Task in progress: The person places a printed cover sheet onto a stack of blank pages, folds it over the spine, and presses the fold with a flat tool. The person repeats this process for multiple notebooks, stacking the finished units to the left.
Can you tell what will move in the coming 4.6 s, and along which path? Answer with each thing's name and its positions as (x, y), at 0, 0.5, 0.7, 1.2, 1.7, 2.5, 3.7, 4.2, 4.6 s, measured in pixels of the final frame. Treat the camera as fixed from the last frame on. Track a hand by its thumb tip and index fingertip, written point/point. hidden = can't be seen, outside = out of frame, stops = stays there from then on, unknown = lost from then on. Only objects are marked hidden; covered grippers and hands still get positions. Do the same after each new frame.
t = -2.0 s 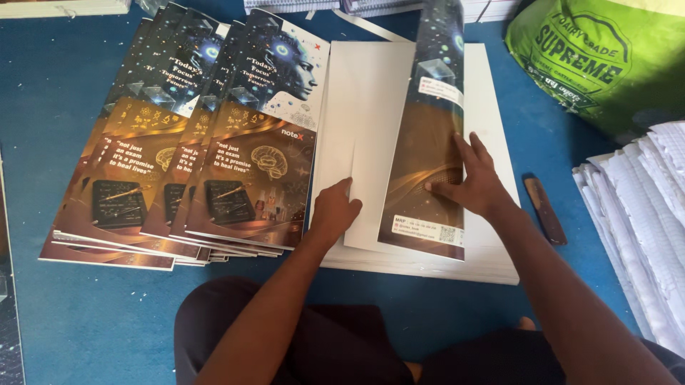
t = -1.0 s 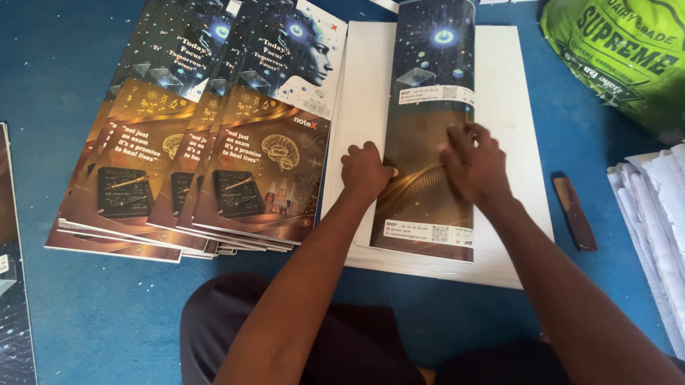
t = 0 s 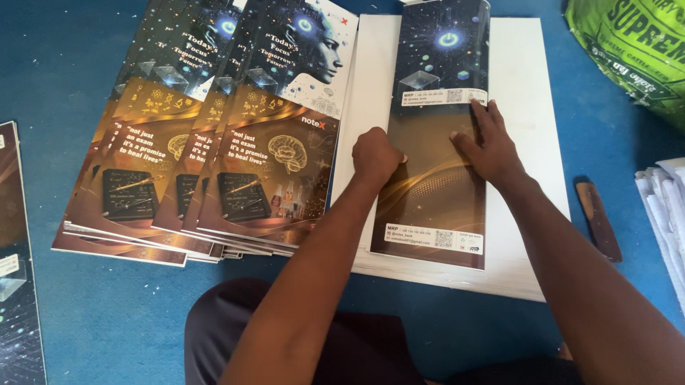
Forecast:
left hand: (405, 158)/(387, 150) (394, 157)/(386, 151) (390, 154)/(385, 150) (386, 152)/(384, 148) (386, 153)/(384, 149) (400, 152)/(401, 142) (410, 186)/(407, 148) (410, 180)/(422, 147) (411, 180)/(419, 146)
right hand: (454, 137)/(476, 101) (453, 138)/(476, 101) (452, 139)/(476, 101) (451, 140)/(474, 103) (450, 142)/(472, 104) (449, 147)/(471, 111) (504, 159)/(505, 139) (593, 211)/(611, 211) (595, 230)/(610, 228)

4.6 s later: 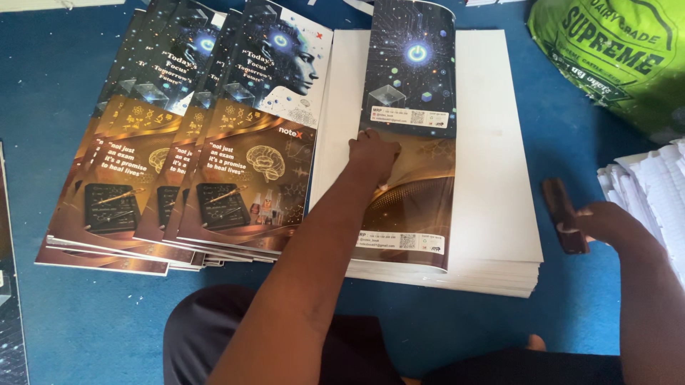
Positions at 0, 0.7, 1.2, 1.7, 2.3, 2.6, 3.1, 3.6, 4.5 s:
flat brown wooden folding tool: (563, 216) (446, 167) (450, 136) (447, 84) (450, 43) (453, 45) (453, 79) (455, 121) (456, 180)
left hand: (387, 185)/(394, 152) (388, 163)/(395, 147) (387, 165)/(394, 151) (394, 161)/(397, 150) (388, 166)/(395, 145) (388, 165)/(394, 146) (397, 153)/(393, 145) (390, 164)/(399, 145) (385, 165)/(397, 140)
right hand: (566, 228)/(581, 226) (468, 178)/(450, 155) (472, 154)/(462, 127) (468, 107)/(460, 78) (466, 67)/(466, 36) (468, 62)/(465, 43) (466, 95)/(464, 73) (471, 138)/(463, 114) (469, 191)/(456, 164)

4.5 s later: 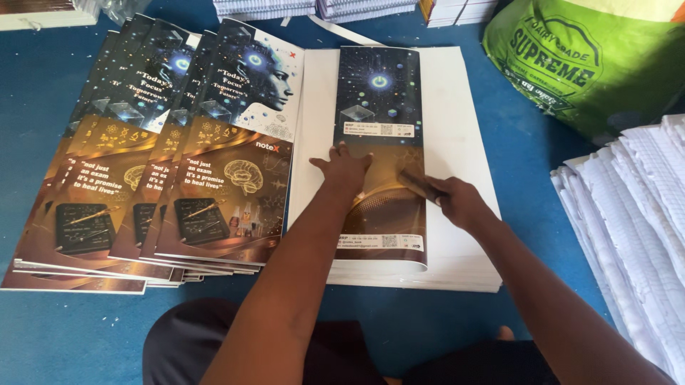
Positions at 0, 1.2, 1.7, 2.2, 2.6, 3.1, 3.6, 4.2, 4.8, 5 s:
printed notebook cover sheet: (379, 150) (381, 151) (382, 149) (383, 150) (381, 156) (371, 160) (309, 134) (231, 135) (236, 142) (236, 142)
printed notebook cover sheet: hidden hidden hidden hidden hidden (467, 268) (467, 268) (467, 268) (398, 182) (400, 187)
flat brown wooden folding tool: (426, 189) (456, 269) (535, 199) (540, 235) stops
left hand: (359, 178)/(370, 155) (362, 197)/(371, 153) (361, 198)/(370, 152) (361, 198)/(357, 173) (427, 248)/(393, 200) (413, 220)/(393, 197) (280, 178)/(270, 148) (172, 194)/(166, 157) (232, 193)/(233, 178) (285, 211)/(285, 202)
right hand: (438, 199)/(425, 175) (457, 271)/(434, 255) (528, 210)/(537, 187) (469, 207)/(472, 197) (435, 205)/(424, 221) (447, 203)/(416, 214) (439, 214)/(426, 226) (440, 219)/(435, 218) (472, 219)/(497, 218) (481, 220)/(504, 208)

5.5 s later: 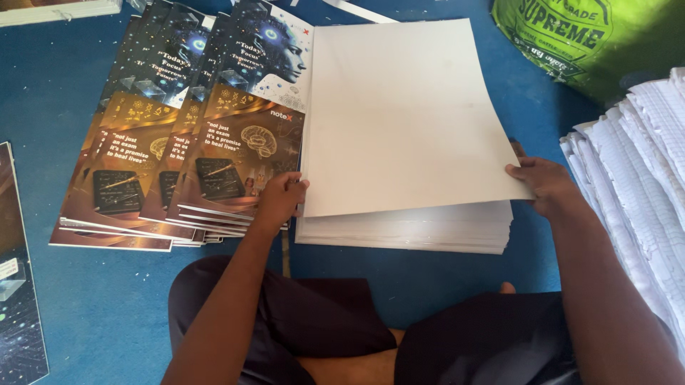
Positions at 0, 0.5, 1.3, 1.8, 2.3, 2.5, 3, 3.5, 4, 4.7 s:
printed notebook cover sheet: (405, 118) (403, 120) (401, 114) (390, 112) (399, 110) (409, 108) (413, 104) (414, 96) (445, 93) (436, 73)
left hand: (307, 183)/(301, 177) (310, 187)/(311, 195) (313, 186)/(313, 195) (310, 186)/(311, 190) (315, 178)/(316, 175) (323, 176)/(320, 167) (325, 180)/(325, 173) (325, 180)/(327, 168) (337, 164)/(340, 160) (354, 165)/(347, 147)
right hand: (509, 166)/(514, 164) (501, 175)/(512, 164) (498, 179)/(506, 177) (500, 164)/(502, 164) (506, 168)/(509, 163) (513, 176)/(520, 166) (504, 174)/(518, 155) (507, 158)/(507, 141) (550, 143)/(551, 129) (481, 138)/(493, 121)

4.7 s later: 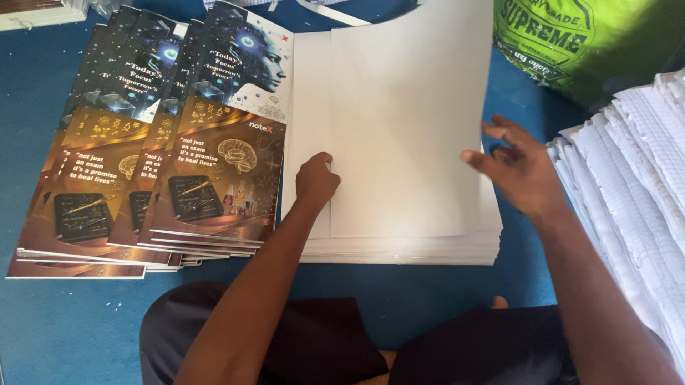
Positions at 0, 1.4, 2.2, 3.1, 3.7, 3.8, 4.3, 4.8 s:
printed notebook cover sheet: (417, 126) (379, 108) (376, 111) (378, 122) (379, 127) stops
left hand: (337, 180)/(329, 161) (350, 136)/(346, 151) (348, 140)/(345, 152) (350, 146)/(332, 145) (335, 146)/(331, 143) stops
right hand: (466, 156)/(478, 136) (375, 137)/(389, 121) (389, 98)/(416, 67) (374, 122)/(401, 84) (372, 127)/(398, 89) stops

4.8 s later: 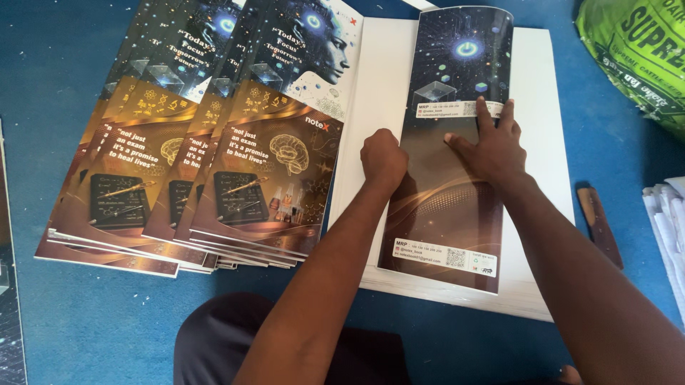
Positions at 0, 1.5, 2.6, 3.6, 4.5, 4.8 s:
flat brown wooden folding tool: (599, 226) (599, 226) (605, 227) (502, 157) (518, 50) (521, 24)
left hand: (397, 151)/(394, 147) (430, 179)/(420, 139) (442, 181)/(440, 141) (440, 179)/(441, 129) (446, 183)/(447, 131) (445, 180)/(447, 130)
right hand: (445, 140)/(482, 99) (440, 142)/(473, 108) (585, 193)/(603, 170) (506, 171)/(492, 143) (523, 79)/(520, 50) (523, 57)/(526, 26)

